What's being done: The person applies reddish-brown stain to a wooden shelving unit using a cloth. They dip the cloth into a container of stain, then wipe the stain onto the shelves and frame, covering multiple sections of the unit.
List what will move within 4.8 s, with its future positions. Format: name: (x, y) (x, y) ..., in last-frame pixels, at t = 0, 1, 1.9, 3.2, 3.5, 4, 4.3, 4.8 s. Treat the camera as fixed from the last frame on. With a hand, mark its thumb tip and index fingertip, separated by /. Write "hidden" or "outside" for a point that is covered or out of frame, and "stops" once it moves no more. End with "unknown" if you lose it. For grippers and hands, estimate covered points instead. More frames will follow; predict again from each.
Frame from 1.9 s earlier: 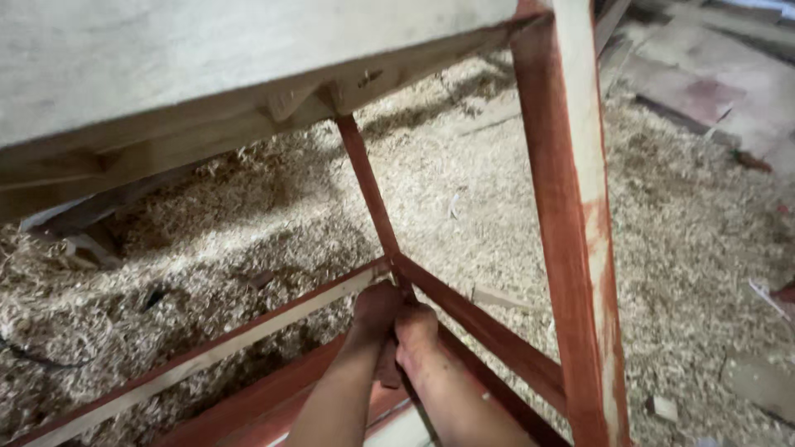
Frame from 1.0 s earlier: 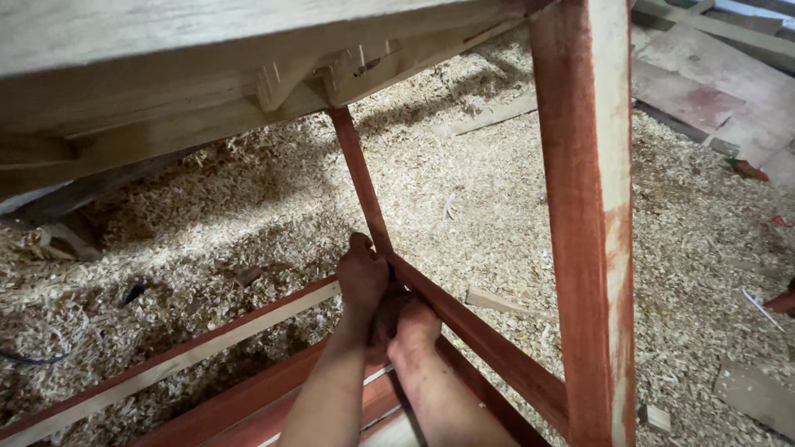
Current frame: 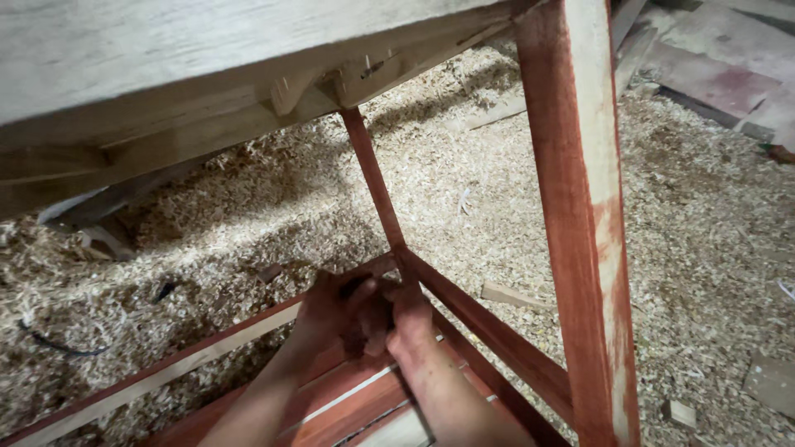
reddish-brown staining cloth: (366, 317) (369, 259) (65, 415) (211, 336) (75, 399) (106, 388) (114, 388) (62, 413)
left hand: (367, 285)/(368, 271) (398, 266)/(390, 244) (36, 405)/(70, 387) (202, 362)/(227, 327) (53, 434)/(61, 371) (98, 400)/(75, 374) (98, 406)/(78, 381) (54, 426)/(19, 402)
right hand: (386, 289)/(389, 258) (409, 247)/(398, 246) (347, 350)/(346, 346) (358, 304)/(349, 298) (351, 334)/(327, 320) (350, 314)/(335, 308) (364, 314)/(349, 304) (353, 311)/(336, 302)

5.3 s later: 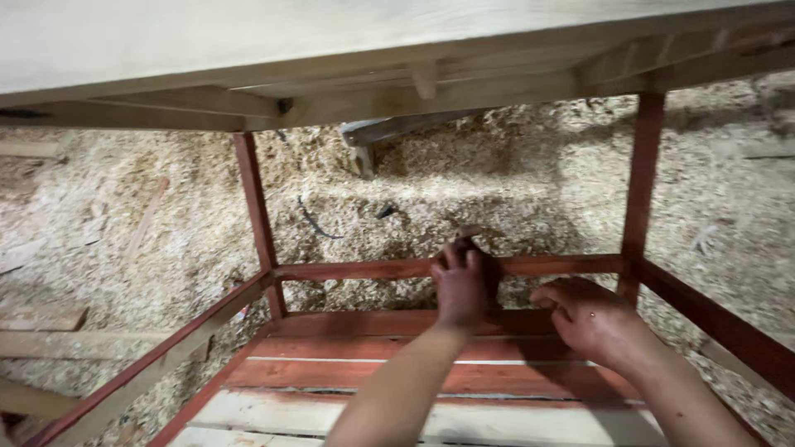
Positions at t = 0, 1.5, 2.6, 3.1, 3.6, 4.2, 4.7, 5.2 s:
reddish-brown staining cloth: (479, 266) (750, 391) (376, 308) (312, 275) (293, 306) (296, 292) (277, 323) outside
left hand: (483, 288)/(469, 249) (727, 394)/(771, 353) (237, 385)/(244, 353) (193, 419)/(195, 403) (217, 405)/(222, 394) (210, 415)/(214, 408) (209, 415)/(212, 387) outside
right hand: (550, 313)/(531, 292) outside (381, 286)/(384, 264) (298, 266)/(309, 243) (282, 280)/(278, 266) (291, 261)/(296, 254) (274, 287)/(275, 268) (149, 409)/(142, 380)

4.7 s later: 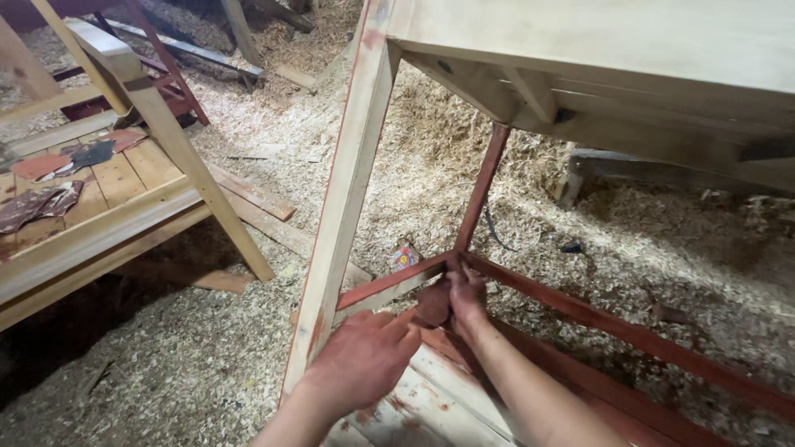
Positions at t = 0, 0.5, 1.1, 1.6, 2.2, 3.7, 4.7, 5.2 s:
reddish-brown staining cloth: (436, 300) (354, 374) (355, 338) (383, 310) (449, 272) (410, 297) (389, 315) (367, 348)
left hand: (401, 355)/(409, 333) (318, 334)/(310, 303) (320, 301)/(304, 288) (314, 304)/(307, 301) (316, 315)/(307, 309) (301, 313)/(309, 332) (330, 308)/(333, 316) (337, 312)/(343, 324)
right hand: (450, 268)/(454, 252) (366, 323)/(361, 295) (380, 288)/(397, 270) (412, 271)/(422, 260) (465, 239)/(464, 241) (424, 254)/(437, 252) (421, 270)/(424, 256) (378, 301)/(390, 280)

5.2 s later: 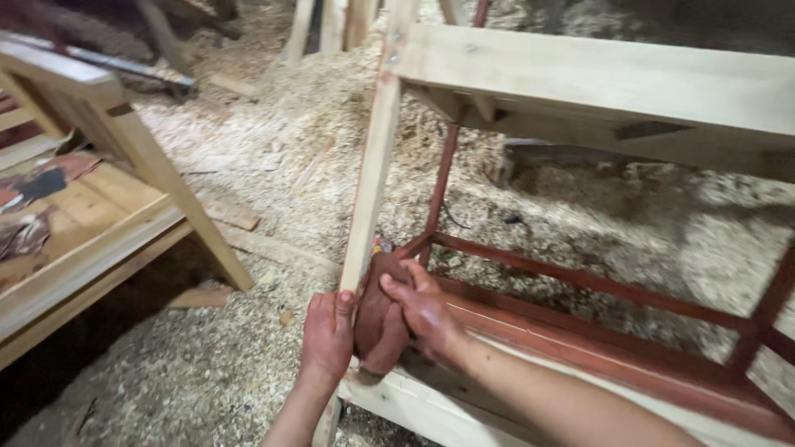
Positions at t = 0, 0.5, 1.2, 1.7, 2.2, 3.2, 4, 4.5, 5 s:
reddish-brown staining cloth: (379, 317) (572, 325) (522, 368) (497, 381) (425, 339) (469, 396) (405, 408) outside (345, 437)
left hand: (345, 294)/(346, 306) (345, 293)/(344, 309) (380, 307)/(346, 295) (480, 386)/(538, 352) (416, 312)/(430, 305) (444, 346)/(442, 310) (319, 314)/(304, 300) (344, 306)/(337, 297) (355, 330)/(362, 310)
right hand: (384, 276)/(386, 260) (597, 281)/(586, 263) (538, 345)/(521, 306) (492, 337)/(511, 277) (491, 320)/(440, 313) (528, 351)/(448, 357) (419, 405)/(397, 378) (349, 446)/(339, 427) (353, 391)/(347, 383)

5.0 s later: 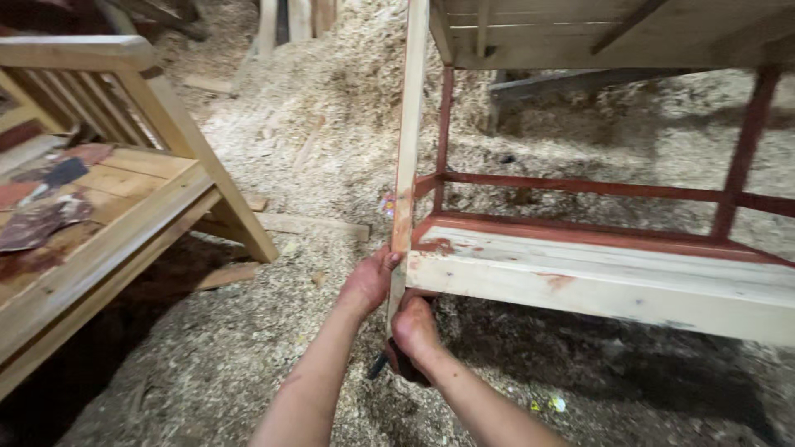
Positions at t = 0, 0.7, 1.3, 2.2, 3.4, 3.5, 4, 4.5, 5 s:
reddish-brown staining cloth: (402, 356) (412, 343) (400, 348) (409, 322) (491, 201) (504, 193) (513, 184) (448, 214) (441, 237)
left hand: (399, 251)/(398, 240) (400, 252)/(400, 246) (399, 248)/(402, 247) (399, 246)/(396, 232) (389, 218)/(391, 225) (391, 214)/(394, 222) (411, 222)/(399, 223) (412, 223)/(403, 229) (414, 223)/(385, 190)
right hand: (402, 315)/(394, 311) (419, 328)/(409, 314) (395, 347)/(392, 320) (399, 333)/(394, 303) (553, 170)/(514, 160) (567, 162)/(524, 153) (499, 174)/(487, 184) (410, 222)/(412, 218) (431, 232)/(426, 220)

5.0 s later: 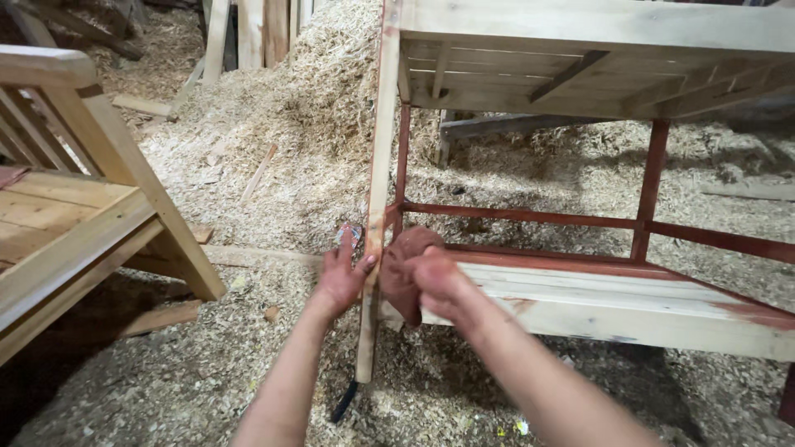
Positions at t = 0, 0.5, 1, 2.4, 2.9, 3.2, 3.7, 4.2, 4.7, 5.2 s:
reddish-brown staining cloth: (405, 268) (428, 244) (398, 265) (372, 261) (357, 282) (356, 290) (327, 305) (332, 274) (342, 258) (342, 189)
left hand: (377, 254)/(347, 222) (352, 231)/(331, 224) (366, 210)/(354, 211) (352, 292)/(344, 297) (334, 293)/(341, 296) (279, 319)/(312, 317) (213, 357)/(243, 337) (351, 272)/(350, 262) (358, 275)/(365, 248) (363, 202)/(367, 180)
right hand: (395, 263)/(389, 252) (409, 255)/(419, 237) (386, 275)/(380, 265) (358, 278)/(363, 266) (331, 299)/(340, 290) (353, 310)/(343, 289) (321, 270)/(296, 269) (350, 265)/(362, 243) (400, 247)/(399, 232) (419, 219)/(419, 203)

